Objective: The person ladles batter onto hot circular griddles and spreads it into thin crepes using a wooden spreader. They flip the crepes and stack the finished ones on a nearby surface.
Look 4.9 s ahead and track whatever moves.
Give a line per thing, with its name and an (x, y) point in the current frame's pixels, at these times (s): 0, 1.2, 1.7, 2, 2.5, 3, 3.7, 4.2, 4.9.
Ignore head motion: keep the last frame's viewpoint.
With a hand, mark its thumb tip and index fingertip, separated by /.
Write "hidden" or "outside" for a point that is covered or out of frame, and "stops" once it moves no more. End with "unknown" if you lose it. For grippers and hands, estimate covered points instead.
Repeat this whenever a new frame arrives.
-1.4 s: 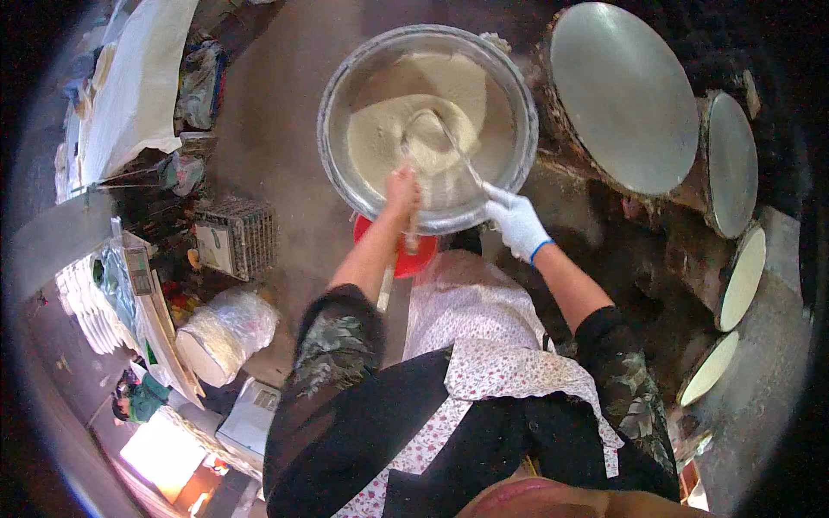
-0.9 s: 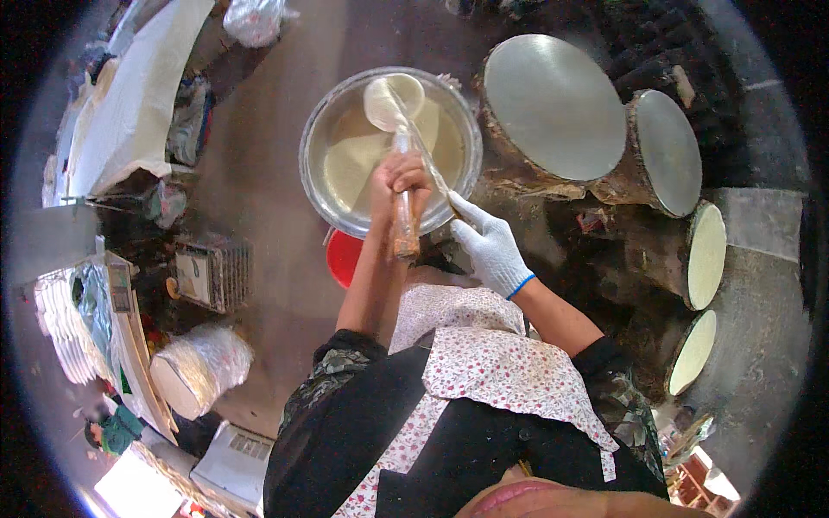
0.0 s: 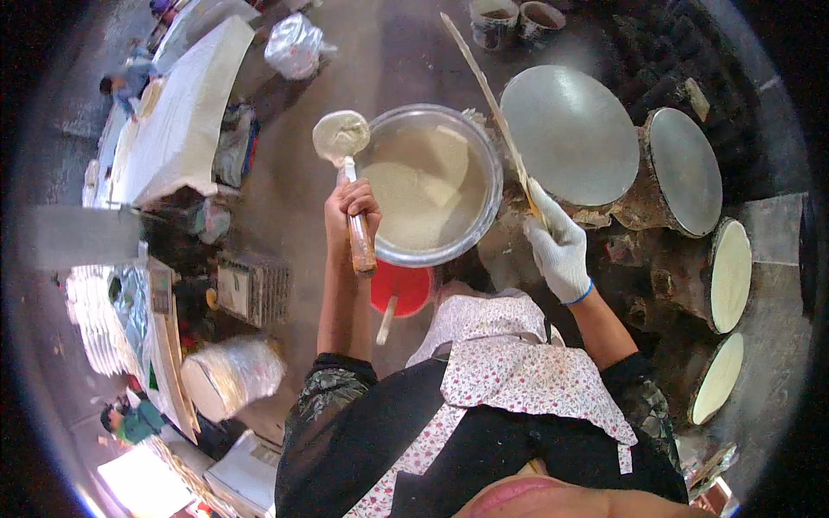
metal ladle with wooden handle: (351, 179) (577, 134) (569, 102) (543, 188) (529, 203) (542, 205) (554, 218) (546, 226) (545, 241)
long flat spreader with wooden handle: (496, 114) (631, 195) (622, 154) (616, 145) (623, 153) (587, 118) (583, 130) (604, 121) (613, 123)
left hand: (343, 173)/(339, 195) (575, 150)/(584, 132) (573, 128)/(568, 96) (544, 218)/(541, 190) (525, 251)/(526, 210) (541, 243)/(539, 206) (561, 258)/(552, 224) (559, 264)/(544, 235) (562, 275)/(544, 252)
right hand: (528, 223)/(529, 187) (624, 260)/(634, 232) (620, 201)/(624, 190) (615, 197)/(620, 186) (615, 183)/(620, 169) (606, 168)/(609, 154) (603, 170)/(599, 150) (613, 157)/(610, 144) (617, 156)/(608, 142)

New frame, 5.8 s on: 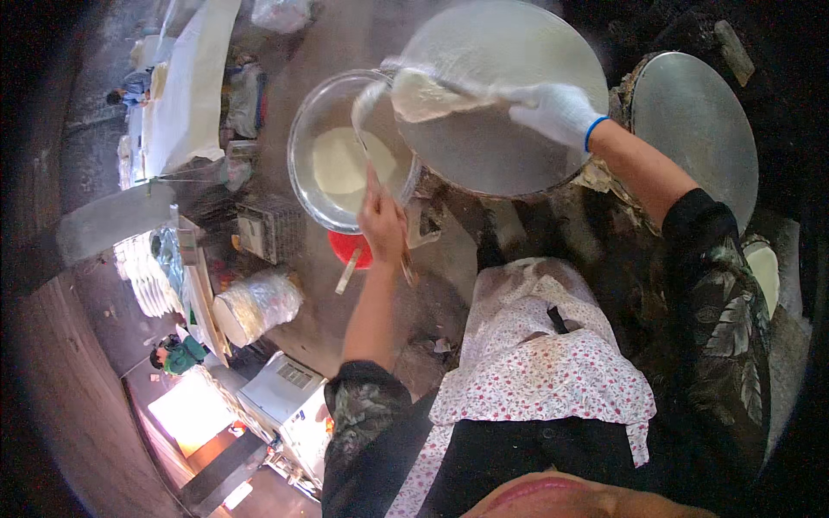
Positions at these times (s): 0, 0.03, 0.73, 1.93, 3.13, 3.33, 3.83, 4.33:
metal ladle with wooden handle: (369, 166) (369, 159) (446, 218) (322, 243) (322, 228) (321, 237) (337, 232) (369, 161)
long flat spreader with wooden handle: (453, 85) (451, 94) (538, 149) (522, 149) (490, 137) (477, 174) (536, 156) (488, 126)
left hand: (386, 192)/(370, 165) (386, 183)/(371, 156) (447, 249)/(441, 219) (330, 278)/(320, 239) (326, 265)/(315, 222) (326, 274)/(317, 230) (338, 270)/(330, 227) (364, 185)/(370, 146)
right hand: (528, 111)/(518, 91) (531, 119)/(520, 101) (607, 190)/(597, 161) (493, 209)/(510, 178) (487, 218)/(495, 188) (484, 233)/(483, 201) (511, 226)/(531, 203) (510, 203)/(520, 176)

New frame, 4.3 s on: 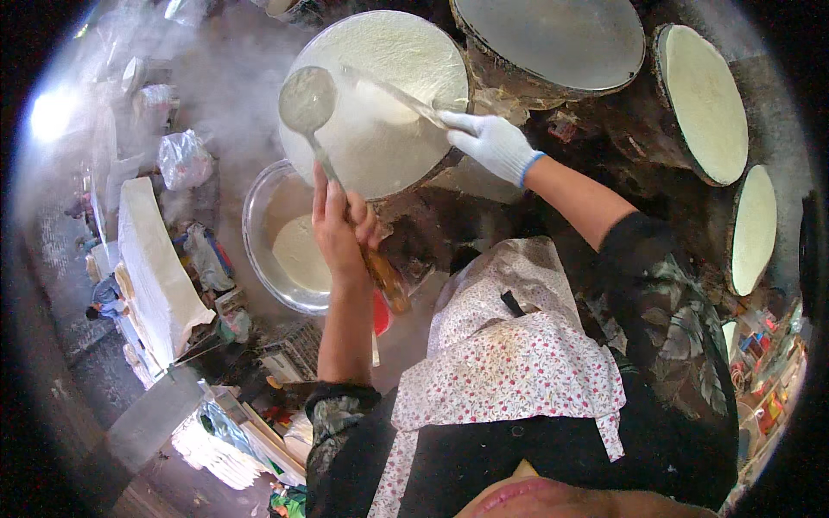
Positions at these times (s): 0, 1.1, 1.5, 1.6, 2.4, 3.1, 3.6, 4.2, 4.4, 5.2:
metal ladle with wooden handle: (330, 175) (313, 211) (414, 55) (462, 43) (494, 17) (444, 118) (415, 121) (434, 124) (441, 132) (454, 154)
long flat spreader with wooden handle: (402, 97) (426, 170) (423, 172) (503, 101) (575, 97) (613, 98) (547, 39) (536, 32) (567, 53) (543, 14)
left hand: (338, 192)/(324, 167) (302, 203)/(296, 233) (397, 54)/(374, 71) (445, 38)/(429, 48) (491, 35)/(494, 5) (448, 158)/(443, 116) (418, 163)/(412, 120) (438, 170)/(423, 131) (446, 177)/(436, 134) (471, 191)/(447, 160)
right hand: (462, 137)/(453, 116) (475, 209)/(471, 181) (472, 213)/(457, 195) (526, 187)/(534, 150) (554, 158)/(571, 143) (591, 130)/(601, 124) (557, 100)/(556, 88) (558, 88)/(554, 77) (567, 83)/(564, 73) (557, 70)/(549, 58)

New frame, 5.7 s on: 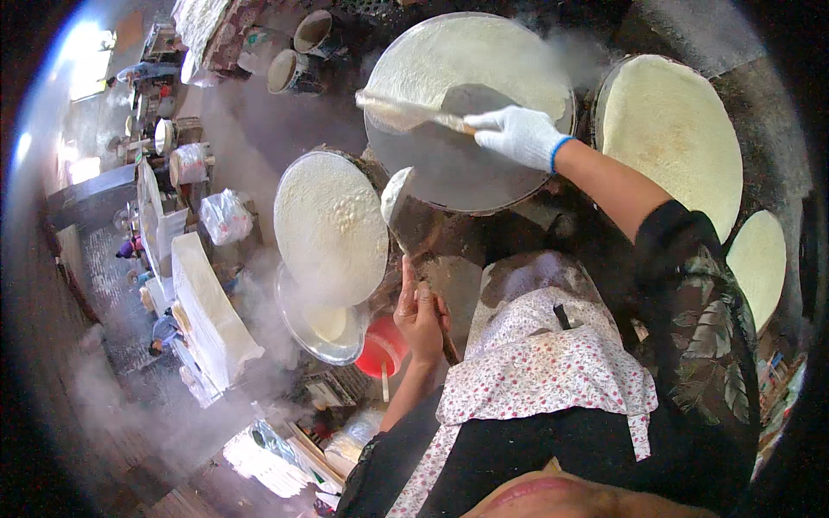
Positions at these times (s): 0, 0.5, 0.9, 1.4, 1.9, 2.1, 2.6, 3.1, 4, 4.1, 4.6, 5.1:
metal ladle with wooden handle: (405, 255) (349, 164) (390, 208) (337, 272) (324, 287) (337, 285) (365, 290) (379, 275) (425, 272) (433, 269) (445, 275) (458, 287)
long flat spreader with wooden handle: (417, 113) (428, 144) (452, 139) (493, 135) (493, 159) (431, 130) (458, 158) (541, 164) (547, 77) (522, 82) (573, 91) (554, 99)
left hand: (427, 286)/(404, 257) (366, 183)/(349, 160) (410, 234)/(390, 209) (368, 293)/(325, 253) (340, 313)/(314, 275) (354, 317)/(332, 282) (378, 321)/(364, 302) (394, 310)/(377, 272) (449, 313)/(417, 272) (452, 310)/(422, 268) (461, 316)/(434, 274) (473, 325)/(452, 286)
right hand: (495, 136)/(485, 122) (495, 153)/(480, 141) (525, 163)/(512, 143) (521, 211)/(517, 166) (483, 216)/(496, 182) (457, 202)/(461, 165) (492, 216)/(497, 184) (532, 220)/(538, 192) (560, 141)/(558, 113) (550, 161)/(551, 133) (571, 167)/(574, 144) (581, 161)/(582, 140)

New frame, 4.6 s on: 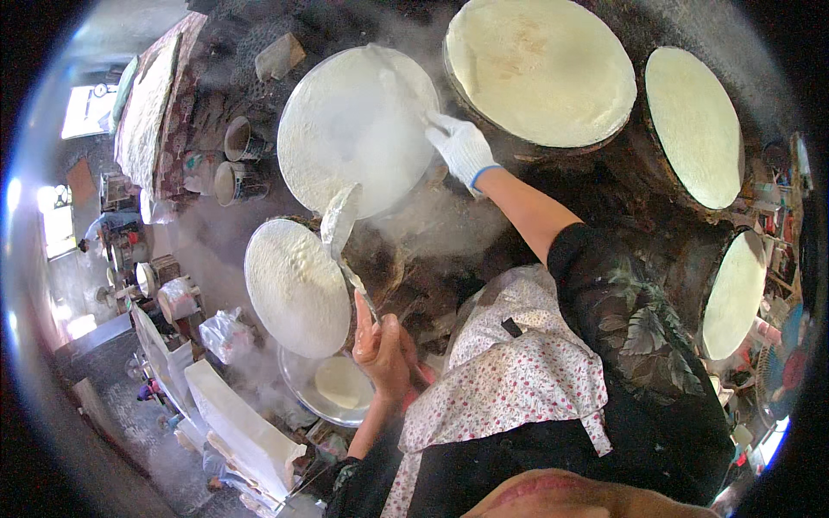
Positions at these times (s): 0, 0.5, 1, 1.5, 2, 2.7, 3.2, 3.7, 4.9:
metal ladle with wooden handle: (359, 287) (380, 295) (377, 305) (374, 318) (336, 200) (341, 248) (351, 267) (370, 255) (395, 241)
long flat spreader with wooden handle: (404, 88) (396, 104) (432, 98) (406, 127) (435, 131) (392, 139) (421, 160) (456, 168) hidden
large round browned crepe: (540, 71) (540, 71) (540, 71) (540, 71) (540, 71) (540, 71) (540, 71) (540, 71) outside
left hand: (388, 318)/(353, 292) (408, 323)/(376, 297) (403, 329)/(370, 305) (401, 342)/(370, 321) (331, 206)/(322, 188) (337, 246)/(333, 273) (341, 274)/(339, 303) (352, 266)/(345, 294) (375, 251)/(368, 277)
right hand: (437, 148)/(434, 129) (444, 137)/(441, 122) (459, 151)/(457, 132) (452, 141)/(445, 125) (486, 172)/(476, 150) (460, 178)/(451, 166) (471, 203)/(468, 183) (481, 234)/(474, 215) outside

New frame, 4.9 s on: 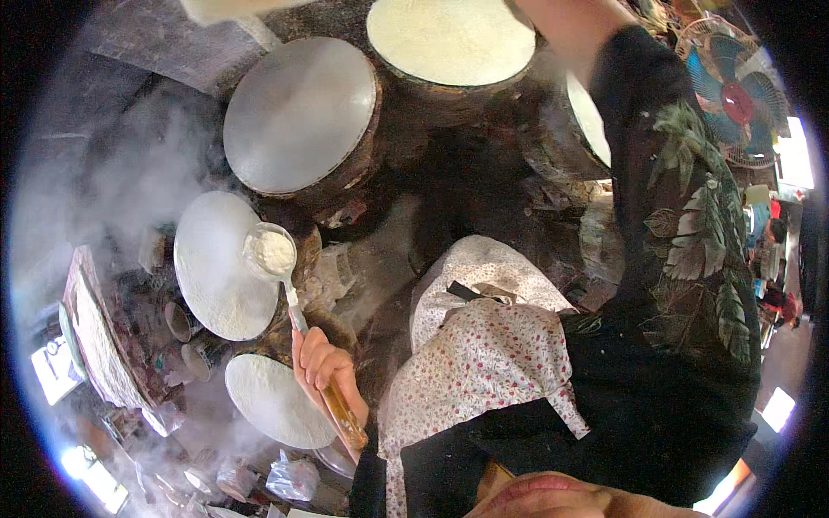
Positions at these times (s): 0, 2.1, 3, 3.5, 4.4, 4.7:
metal ladle with wooden handle: (297, 317) (309, 303) (307, 302) (309, 304) (314, 345) (320, 352)
long flat spreader with wooden handle: hidden (415, 31) hidden hidden (600, 288) (588, 297)
large round browned crepe: (240, 6) (403, 62) (453, 98) (490, 129) (578, 215) (578, 223)
left hand: (291, 335)/(298, 358) (304, 322)/(303, 290) (304, 323)/(306, 305) (300, 316)/(306, 310) (297, 357)/(302, 384) (302, 364)/(309, 393)
right hand: outside (415, 66)/(423, 66) outside (589, 114)/(592, 104) (588, 270)/(584, 267) (574, 274)/(571, 273)

